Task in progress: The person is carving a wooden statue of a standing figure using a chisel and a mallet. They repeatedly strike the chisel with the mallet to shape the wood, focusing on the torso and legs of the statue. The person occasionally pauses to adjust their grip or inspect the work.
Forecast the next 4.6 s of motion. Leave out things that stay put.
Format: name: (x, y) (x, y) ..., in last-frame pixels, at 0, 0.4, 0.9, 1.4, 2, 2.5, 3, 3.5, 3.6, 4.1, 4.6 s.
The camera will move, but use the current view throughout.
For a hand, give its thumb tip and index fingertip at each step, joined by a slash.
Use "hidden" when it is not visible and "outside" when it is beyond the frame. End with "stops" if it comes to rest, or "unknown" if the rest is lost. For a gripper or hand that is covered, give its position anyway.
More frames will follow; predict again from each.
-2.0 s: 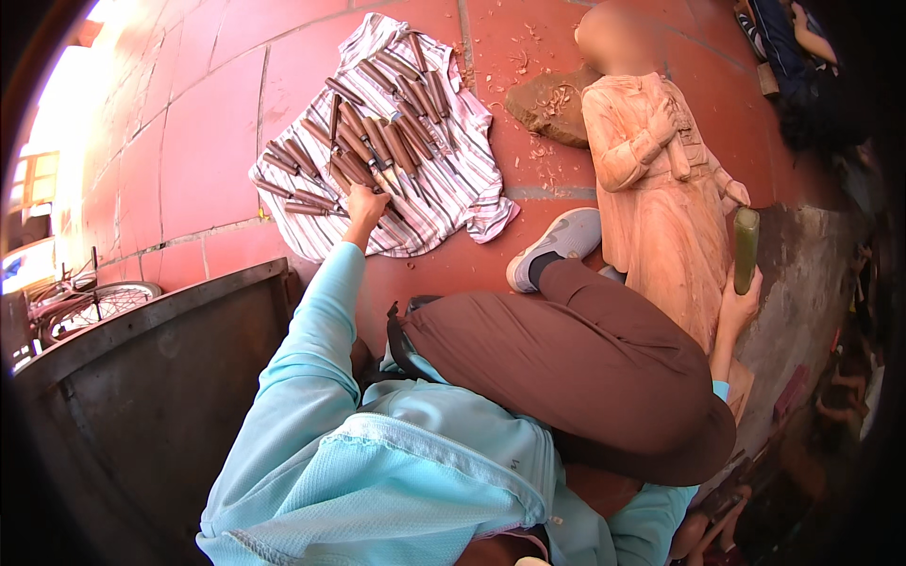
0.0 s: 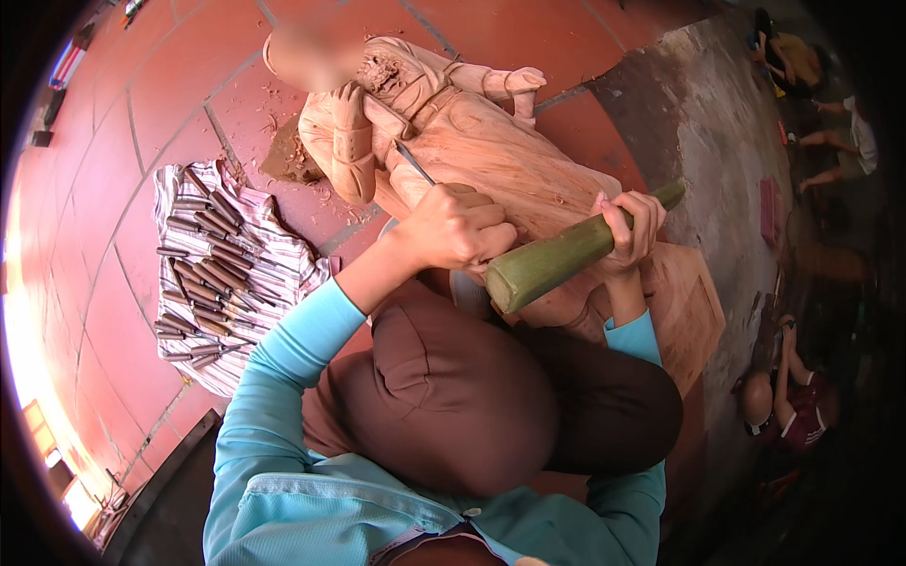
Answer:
green wooden mallet: (578, 248) (600, 278) (586, 264) (591, 265) (588, 264) (608, 273) (601, 275) (602, 278) (568, 255) (566, 252) (579, 260)
left hand: (500, 250)/(492, 243) (511, 255)/(497, 249) (521, 239)/(484, 248) (519, 231)/(479, 240) (510, 240)/(485, 245) (509, 251)/(498, 241) (516, 242)/(491, 244) (521, 239)/(478, 249) (520, 235)/(478, 245) (517, 229)/(477, 240) (508, 238)/(467, 261)

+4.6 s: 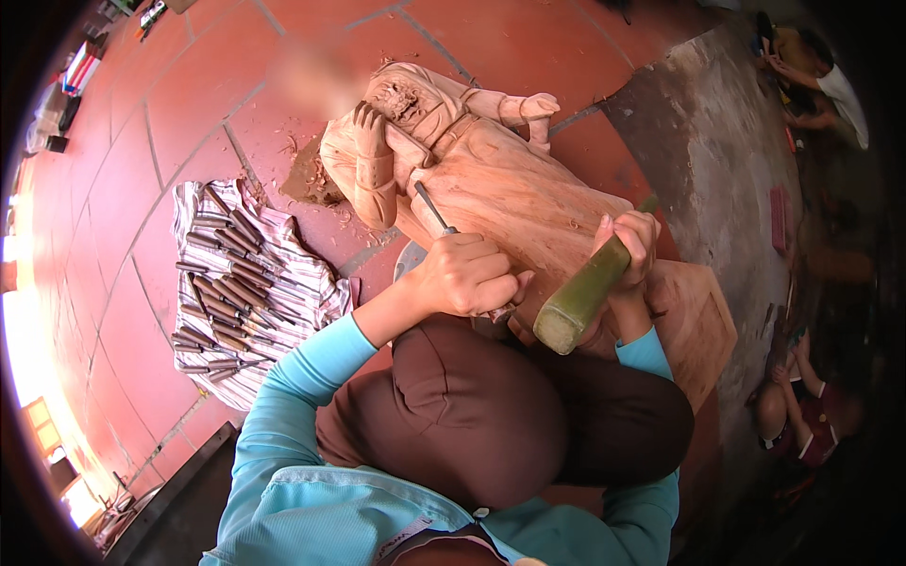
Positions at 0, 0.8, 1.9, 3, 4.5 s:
green wooden mallet: (592, 283) (593, 287) (608, 300) (587, 299) (583, 301)
left hand: (524, 264)/(486, 286) (524, 257)/(488, 276) (516, 264)/(479, 286) (517, 279)/(473, 293) (510, 268)/(464, 286)
right hand: (607, 216)/(620, 226) (603, 221)/(612, 236) (604, 222)/(619, 240) (598, 230)/(606, 251) (589, 232)/(592, 251)

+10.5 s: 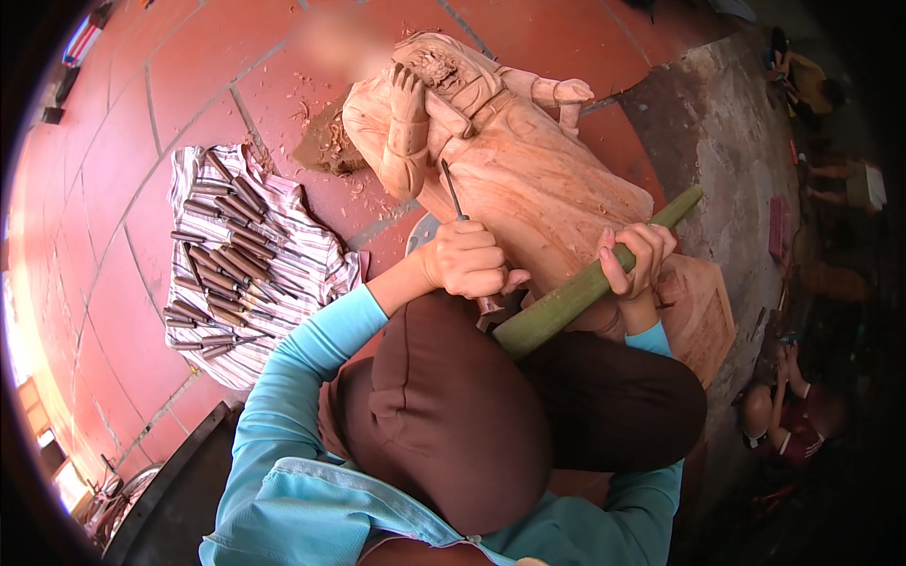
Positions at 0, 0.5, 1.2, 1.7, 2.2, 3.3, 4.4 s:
green wooden mallet: (595, 280) (596, 282) (599, 288) (596, 283) (591, 278) (596, 279) (676, 161)
chisel with dark brown handle: (467, 235) (471, 235) (466, 235) (461, 237) (475, 236) (467, 242) (549, 104)
left hand: (521, 265)/(488, 274) (525, 265)/(483, 273) (527, 274)/(481, 278) (512, 278)/(466, 281) (530, 274)/(487, 282) (526, 273)/(491, 276) (621, 77)/(596, 50)
right hand: (612, 227)/(604, 250) (611, 227)/(606, 252) (604, 235)/(601, 261) (609, 229)/(597, 254) (606, 229)/(597, 251) (607, 226)/(600, 247) (646, 174)/(663, 148)

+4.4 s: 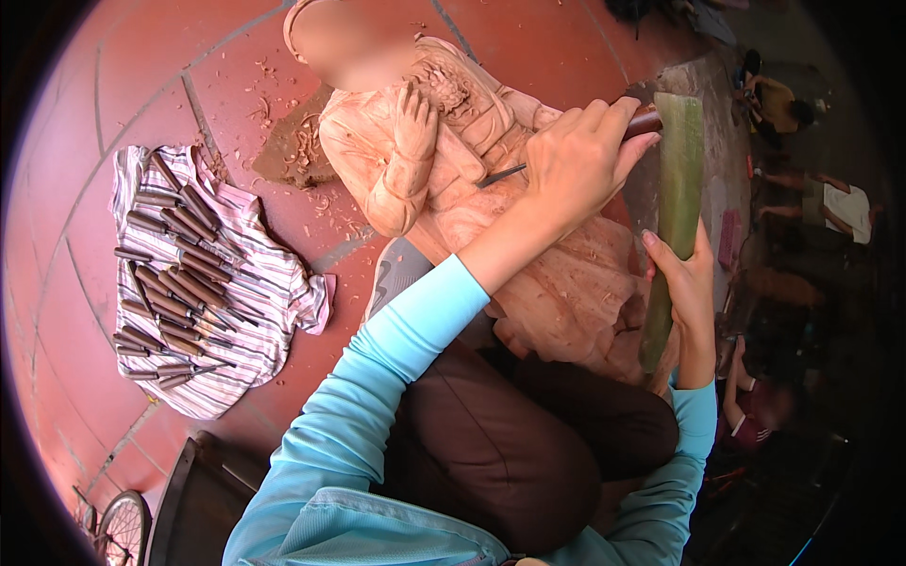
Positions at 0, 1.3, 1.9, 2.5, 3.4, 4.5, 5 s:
green wooden mallet: (675, 219) (695, 200) (684, 193) (675, 199) (713, 212) (723, 217) (699, 205)
chisel with dark brown handle: (569, 151) (555, 158) (546, 153) (529, 182) (520, 203) (508, 209) (513, 210)
left hand: (650, 138)/(632, 104) (636, 150)/(623, 108) (619, 150)/(604, 104) (611, 204)/(581, 139) (598, 235)/(565, 158) (573, 253)/(544, 170) (577, 242)/(546, 169)
right hand: (647, 231)/(662, 201) (669, 228)/(692, 185) (673, 227)/(697, 181) (680, 248)/(717, 189) (686, 247)/(717, 206) (679, 243)/(702, 211) (676, 241)/(705, 187)

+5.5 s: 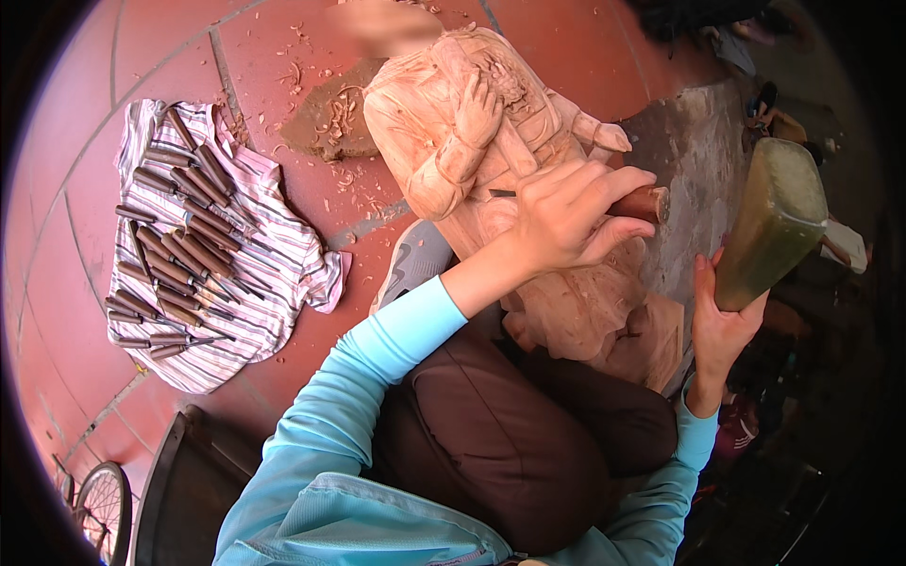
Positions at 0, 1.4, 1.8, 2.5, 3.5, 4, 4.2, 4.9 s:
green wooden mallet: (764, 233) (648, 377) (641, 387) (554, 385) (572, 386) (541, 384) (536, 385) (540, 417)
chisel with dark brown handle: (580, 200) (538, 274) (530, 279) (431, 245) (432, 244) (439, 253) (440, 251) (448, 253)
left hand: (653, 231)/(642, 170) (603, 303)/(571, 301) (591, 301)/(535, 305) (428, 276)/(396, 265) (425, 265)/(394, 255) (442, 274)/(411, 265) (446, 272)/(414, 263) (455, 277)/(419, 269)
right hand: (699, 264)/(745, 230) (701, 313)/(721, 328) (698, 312)/(706, 321) (604, 391)/(573, 347) (443, 373)/(389, 339) (429, 383)/(428, 337) (443, 374)/(379, 346) (474, 411)/(381, 409)

